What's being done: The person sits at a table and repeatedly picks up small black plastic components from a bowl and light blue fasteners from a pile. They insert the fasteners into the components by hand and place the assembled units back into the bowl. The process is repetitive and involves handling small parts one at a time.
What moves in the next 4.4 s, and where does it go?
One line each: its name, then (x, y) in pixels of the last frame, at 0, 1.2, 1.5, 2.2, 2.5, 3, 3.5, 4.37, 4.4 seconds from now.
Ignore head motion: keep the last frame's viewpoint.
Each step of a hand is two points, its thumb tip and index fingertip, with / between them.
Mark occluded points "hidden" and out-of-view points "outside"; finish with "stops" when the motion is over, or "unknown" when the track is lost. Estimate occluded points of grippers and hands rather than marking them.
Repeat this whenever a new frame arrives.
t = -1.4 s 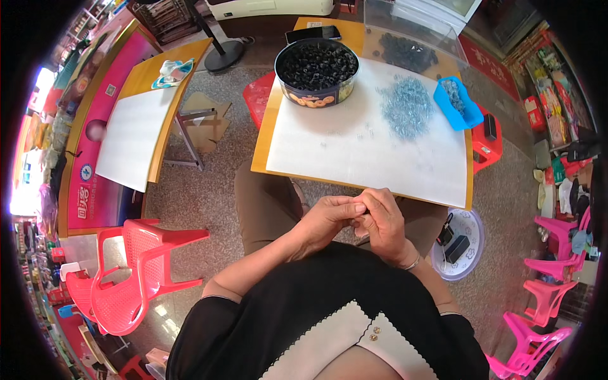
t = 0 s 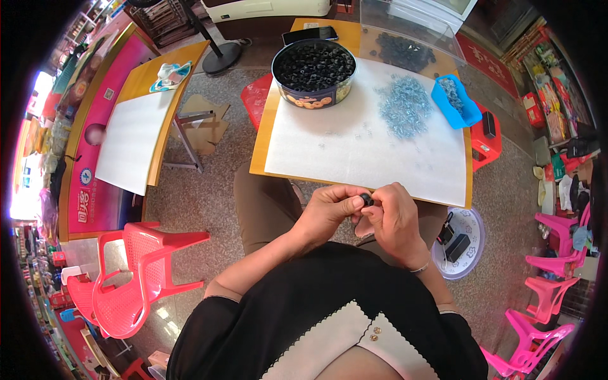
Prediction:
right hand: (365, 204)/(377, 202) (366, 203)/(358, 189) (369, 207)/(360, 195) (372, 201)/(374, 193) (375, 202)/(378, 196) (385, 195)/(382, 190) (377, 199)/(375, 194) (370, 212)/(360, 192) (370, 212)/(360, 192)

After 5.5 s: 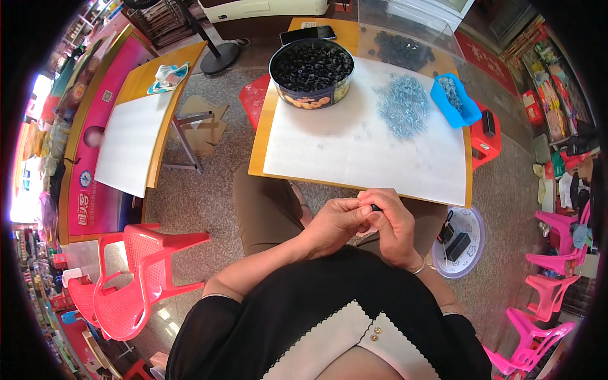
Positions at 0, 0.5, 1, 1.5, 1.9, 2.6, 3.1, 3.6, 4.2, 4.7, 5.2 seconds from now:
small black plastic component: (375, 208) (370, 190) (428, 34) hidden hidden hidden hidden hidden hidden hidden hidden
small black plastic component: hidden hidden hidden hidden hidden (328, 84) (343, 168) (332, 186) (312, 173) (327, 177) (332, 188)
left hand: (367, 205)/(377, 210) (361, 185)/(372, 188) (349, 178)/(358, 181) (338, 179)/(344, 182) (330, 175)/(336, 178) (316, 146)/(326, 147) (333, 162)/(344, 169) (325, 184)/(334, 182) (305, 172)/(314, 167) (324, 179)/(328, 172) (327, 185)/(335, 181)
right hand: (371, 213)/(366, 200) (374, 195)/(373, 182) (427, 37)/(428, 30) (364, 109)/(362, 107) (329, 60)/(326, 58) (334, 87)/(325, 81) (352, 172)/(346, 160) (343, 186)/(340, 173) (325, 162)/(323, 158) (335, 181)/(334, 174) (339, 181)/(338, 170)

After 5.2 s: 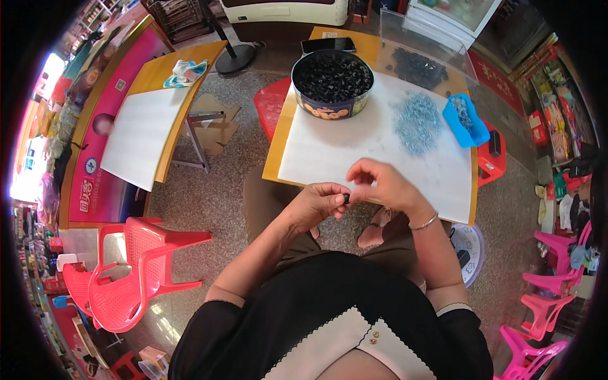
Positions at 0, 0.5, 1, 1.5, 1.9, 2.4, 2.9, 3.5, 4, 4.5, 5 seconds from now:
small black plastic component: (346, 199) (348, 189) (345, 182) (336, 164) (356, 167) (362, 179) (361, 182) (362, 184) (365, 198) (369, 200) (371, 192)
small black plastic insert: hidden hidden hidden (345, 76) (367, 164) (370, 182) (367, 185) (367, 188) hidden hidden hidden
left hand: (341, 195)/(349, 192) (343, 186)/(351, 187) (339, 180)/(346, 180) (329, 162)/(337, 160) (350, 166)/(359, 163) (358, 177)/(364, 173) (355, 181)/(362, 175) (358, 186)/(362, 178) (360, 197)/(362, 195) (365, 198)/(369, 199) (364, 187)/(371, 191)
right hand: (353, 192)/(353, 181) (349, 79)/(346, 79) (346, 81)/(344, 82) (350, 80)/(343, 73) (370, 170)/(371, 157) (371, 187)/(373, 177) (377, 190)/(373, 182) (376, 192)/(373, 186) (372, 206)/(360, 186) (370, 206)/(366, 192) (374, 201)/(372, 183)

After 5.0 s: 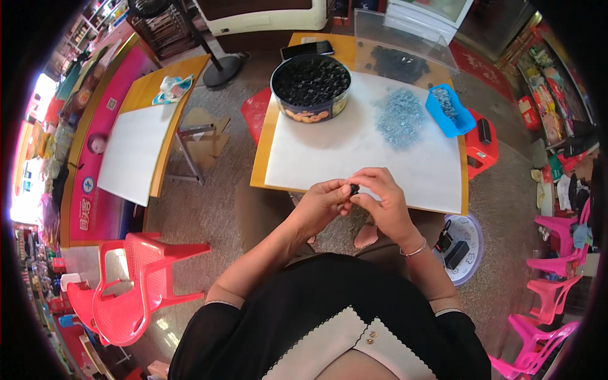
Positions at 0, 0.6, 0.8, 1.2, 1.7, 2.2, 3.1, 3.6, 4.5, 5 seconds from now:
small black plastic component: (354, 189) (418, 44) hidden hidden hidden hidden hidden hidden hidden hidden
small black plastic component: hidden hidden hidden hidden hidden (344, 125) (355, 190) (355, 187) (355, 180) (357, 185)
left hand: (347, 185)/(356, 188) (339, 182)/(347, 183) (338, 181)/(347, 183) (340, 184)/(348, 186) (338, 182)/(345, 184) (322, 145)/(331, 147) (351, 189)/(355, 186) (342, 169)/(345, 168) (347, 174)/(356, 179) (351, 183)/(360, 179)
right hand: (358, 198)/(354, 180) (416, 44)/(421, 39) (390, 55)/(392, 48) (335, 85)/(332, 86) (327, 85)/(322, 83) (351, 125)/(341, 124) (359, 196)/(356, 185) (364, 153)/(365, 148) (360, 191)/(359, 176) (361, 193)/(363, 181)

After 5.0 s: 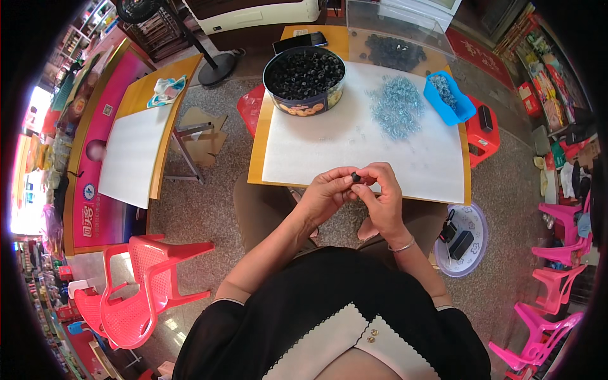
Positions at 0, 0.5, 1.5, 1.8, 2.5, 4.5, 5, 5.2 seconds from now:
small black plastic component: (355, 178) (356, 182) (341, 170) (347, 169) (351, 184) (345, 175) (347, 185) (348, 191)
left hand: (349, 176)/(358, 171) (351, 182)/(355, 168) (335, 172)/(341, 165) (340, 170)/(345, 163) (345, 185)/(353, 180) (337, 176)/(345, 168) (342, 184)/(347, 180) (344, 189)/(349, 186)
right hand: (359, 186)/(361, 174) (364, 191)/(360, 177) (368, 149)/(365, 144) (358, 169)/(356, 165) (355, 187)/(353, 179) (357, 181)/(355, 173) (356, 193)/(356, 186) (355, 199)/(357, 193)

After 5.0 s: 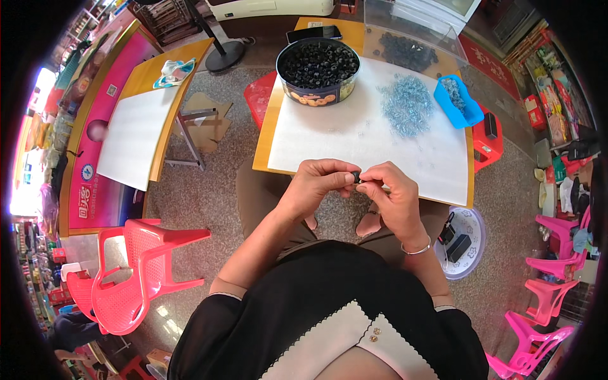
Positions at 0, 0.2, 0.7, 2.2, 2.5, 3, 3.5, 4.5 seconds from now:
small black plastic component: (356, 177) (357, 183) (360, 190) (364, 189) (367, 180) (372, 169) (372, 172) (384, 184)
left hand: (351, 176)/(356, 172) (353, 181)/(357, 178) (354, 186)/(359, 171) (363, 181)/(366, 188) (365, 173)/(368, 178) (364, 163)/(374, 169) (371, 176)/(375, 171) (378, 187)/(384, 193)
right hand: (365, 185)/(365, 178) (364, 192)/(365, 186) (362, 201)/(355, 178) (362, 192)/(364, 176) (364, 184)/(366, 168) (375, 177)/(374, 160) (379, 182)/(384, 168) (394, 181)/(369, 179)

